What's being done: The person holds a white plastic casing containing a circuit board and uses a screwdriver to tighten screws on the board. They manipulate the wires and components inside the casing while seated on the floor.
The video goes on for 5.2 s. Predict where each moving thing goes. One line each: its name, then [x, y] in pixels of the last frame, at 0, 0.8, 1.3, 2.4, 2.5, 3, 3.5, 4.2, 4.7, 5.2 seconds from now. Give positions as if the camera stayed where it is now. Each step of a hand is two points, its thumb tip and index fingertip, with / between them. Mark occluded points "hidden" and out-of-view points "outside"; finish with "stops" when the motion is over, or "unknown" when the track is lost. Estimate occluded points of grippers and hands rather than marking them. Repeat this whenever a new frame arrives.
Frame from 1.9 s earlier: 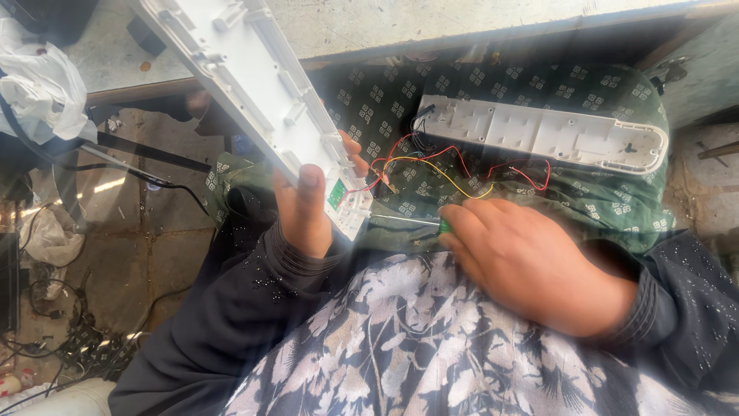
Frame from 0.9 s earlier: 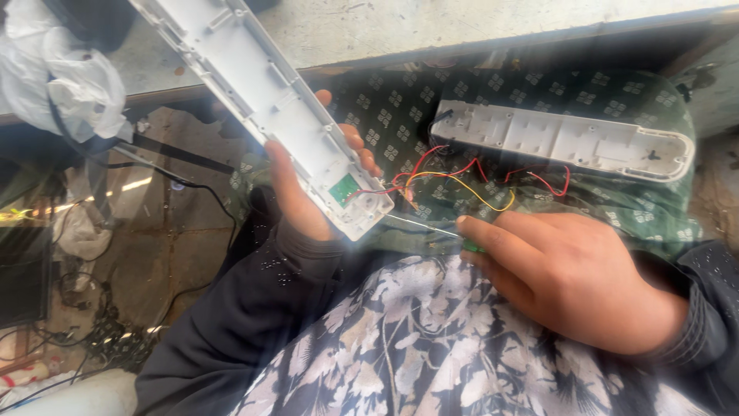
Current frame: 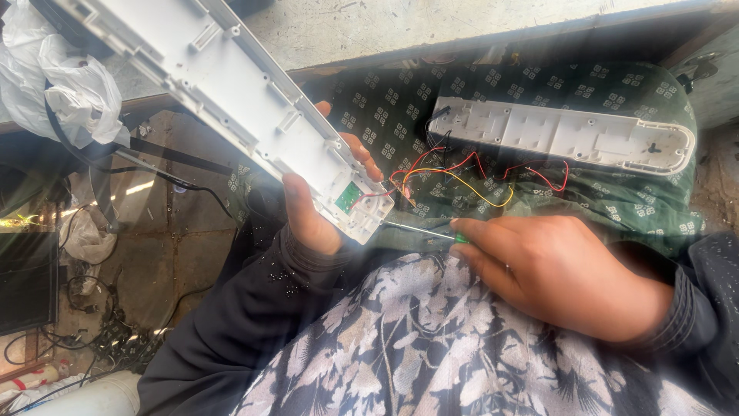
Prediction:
white plastic casing with green circuit board: [240, 98] [274, 102] [279, 100] [271, 102] [286, 106] [273, 99] [288, 106] [285, 108] stops
green-handled screwdriver: [453, 238] [443, 222] stops
left hand: [285, 178]/[325, 107] [338, 191]/[347, 138] [330, 181]/[340, 130] [322, 177]/[343, 129] [335, 181]/[353, 138] [326, 176]/[346, 137] stops
right hand: [466, 261]/[461, 228] [467, 242]/[449, 211] [458, 250]/[455, 218] [458, 247]/[460, 222] [459, 248]/[460, 223] [462, 249]/[454, 213] [469, 248]/[456, 224] [469, 248]/[456, 228] [480, 251]/[454, 222] [473, 249]/[456, 221]

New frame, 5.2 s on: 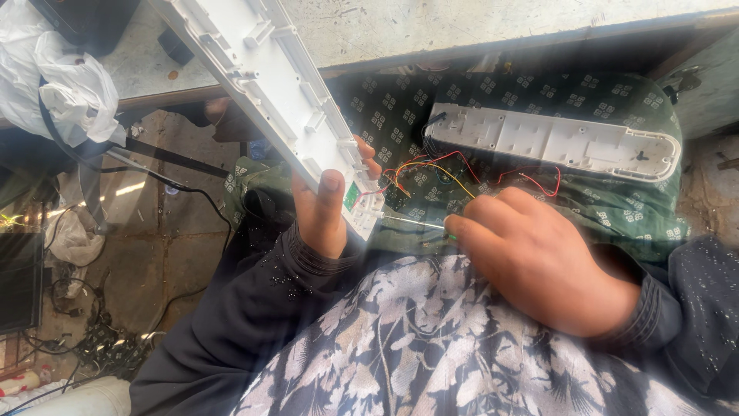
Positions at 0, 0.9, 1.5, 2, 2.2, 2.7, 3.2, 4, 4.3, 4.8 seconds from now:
white plastic casing with green circuit board: [281, 104] [272, 99] [275, 104] [282, 105] [279, 107] [266, 115] [233, 72] [265, 100] [274, 105] [302, 114]
green-handled screwdriver: [445, 229] [438, 224] [452, 217] [452, 206] [426, 230] [421, 224] [437, 194] [498, 175] [489, 176] [440, 226]
red and yellow wires: [442, 170] [442, 170] [442, 170] [442, 170] [442, 170] [442, 170] [421, 170] [438, 177] [438, 178] [439, 186]
left hand: [330, 177]/[349, 137] [323, 173]/[334, 117] [326, 174]/[336, 118] [319, 167]/[347, 132] [309, 166]/[335, 121] [249, 150]/[319, 104] [260, 147]/[309, 95] [279, 157]/[326, 103] [279, 159]/[326, 103] [291, 164]/[357, 117]
right hand: [470, 251]/[454, 223] [475, 250]/[445, 212] [474, 239]/[461, 212] [479, 217]/[470, 203] [439, 233]/[421, 224] [427, 237]/[411, 216] [438, 208]/[435, 189] [467, 197]/[469, 190] [468, 187]/[454, 175] [425, 248]/[409, 207]

